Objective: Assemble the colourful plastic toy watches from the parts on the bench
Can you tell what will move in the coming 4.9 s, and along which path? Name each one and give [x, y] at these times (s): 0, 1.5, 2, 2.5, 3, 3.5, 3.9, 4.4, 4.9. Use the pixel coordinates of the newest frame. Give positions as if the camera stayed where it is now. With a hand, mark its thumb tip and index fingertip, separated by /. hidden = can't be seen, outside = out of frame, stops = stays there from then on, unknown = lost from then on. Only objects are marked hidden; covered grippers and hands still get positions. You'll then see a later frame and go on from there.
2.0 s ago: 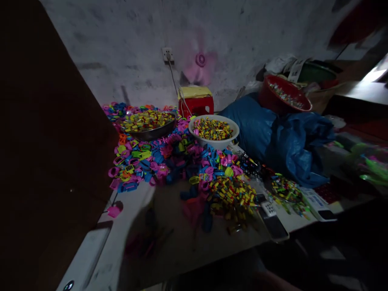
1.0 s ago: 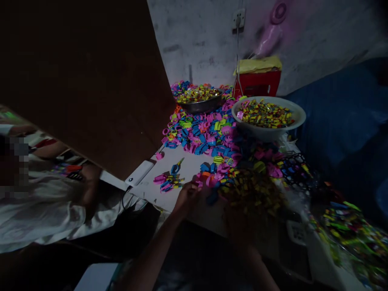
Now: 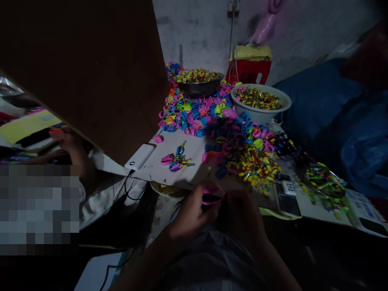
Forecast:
pink plastic watch case: [212, 196] hidden hidden [178, 165] stops
blue plastic watch case: [221, 172] [221, 172] [221, 172] [221, 172] [221, 172] [211, 185] [215, 200] [217, 206] [214, 207]
right hand: [229, 200]/[225, 198] [227, 198]/[223, 187] [219, 198]/[219, 197] unknown

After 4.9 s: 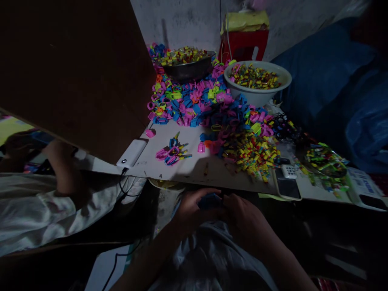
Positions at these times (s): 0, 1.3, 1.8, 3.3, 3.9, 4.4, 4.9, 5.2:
blue plastic watch case: [210, 201] [169, 148] stops
pink plastic watch case: [201, 147] hidden [204, 178] [213, 191] [211, 193] [170, 231] [162, 215] [183, 182]
left hand: [223, 212]/[220, 194] [203, 146]/[200, 144] [212, 183]/[206, 169] [222, 198]/[218, 181] [217, 203]/[216, 187] [174, 243]/[176, 233] [169, 223]/[172, 205] [187, 188]/[187, 173]
right hand: [228, 211]/[222, 208] [227, 175]/[225, 173] [226, 187]/[222, 179] [229, 199]/[229, 197] [228, 198]/[226, 198] [180, 209]/[180, 209] [177, 212]/[174, 211] [209, 175]/[203, 171]

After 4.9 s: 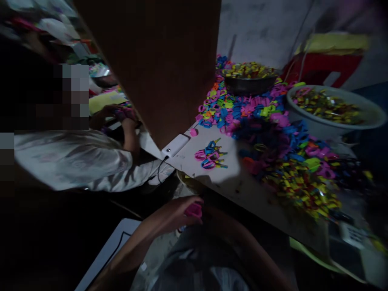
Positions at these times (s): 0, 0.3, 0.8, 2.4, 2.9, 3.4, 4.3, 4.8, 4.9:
pink plastic watch case: [194, 211] [222, 189] [227, 201] hidden [194, 149] [200, 149] [209, 149] stops
small yellow plastic insert: hidden hidden [240, 206] hidden [196, 143] [205, 146] [219, 150] stops
left hand: [200, 223]/[204, 206] [226, 197]/[227, 182] [237, 209]/[236, 192] [211, 192]/[215, 186] [194, 151]/[191, 143] [216, 147]/[218, 141] unknown
right hand: [205, 215]/[201, 212] [243, 191]/[237, 185] [244, 211]/[241, 204] unknown

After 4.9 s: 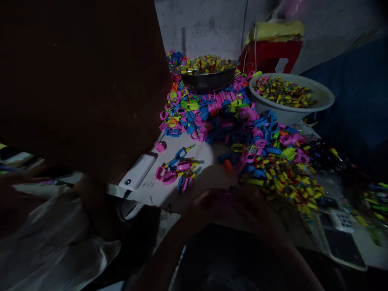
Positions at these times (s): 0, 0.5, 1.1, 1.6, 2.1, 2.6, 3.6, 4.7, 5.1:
pink plastic watch case: [224, 202] hidden hidden hidden outside [242, 285] outside outside outside
left hand: [226, 212]/[225, 194] [225, 232]/[226, 215] [225, 260]/[232, 245] outside/[236, 275] outside outside/[252, 270] outside outside outside
right hand: [235, 202]/[232, 204] [231, 219]/[227, 220] [195, 237]/[193, 234] [230, 282]/[227, 283] outside [250, 281]/outside outside outside outside

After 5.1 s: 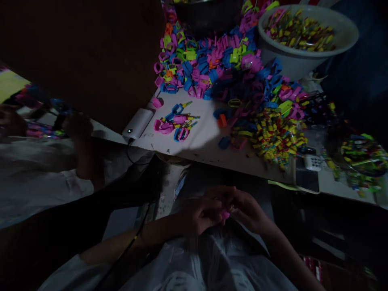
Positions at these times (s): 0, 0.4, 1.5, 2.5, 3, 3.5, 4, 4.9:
pink plastic watch case: [225, 213] [221, 191] [223, 198] [219, 196] [204, 178] [206, 186] [211, 188] [218, 193]
small yellow plastic insert: hidden hidden [245, 208] [241, 208] hidden hidden hidden [236, 196]
left hand: [225, 216]/[228, 220] [218, 199]/[216, 184] [225, 202]/[218, 201] [223, 203]/[215, 197] [208, 183]/[202, 171] [217, 195]/[214, 175] [222, 197]/[218, 179] [228, 204]/[224, 183]
right hand: [229, 206]/[227, 211] [229, 199]/[222, 198] [225, 205]/[221, 209] [221, 204]/[217, 206] [215, 193]/[213, 182] [223, 189]/[219, 185] [231, 194]/[226, 190] [238, 200]/[235, 197]

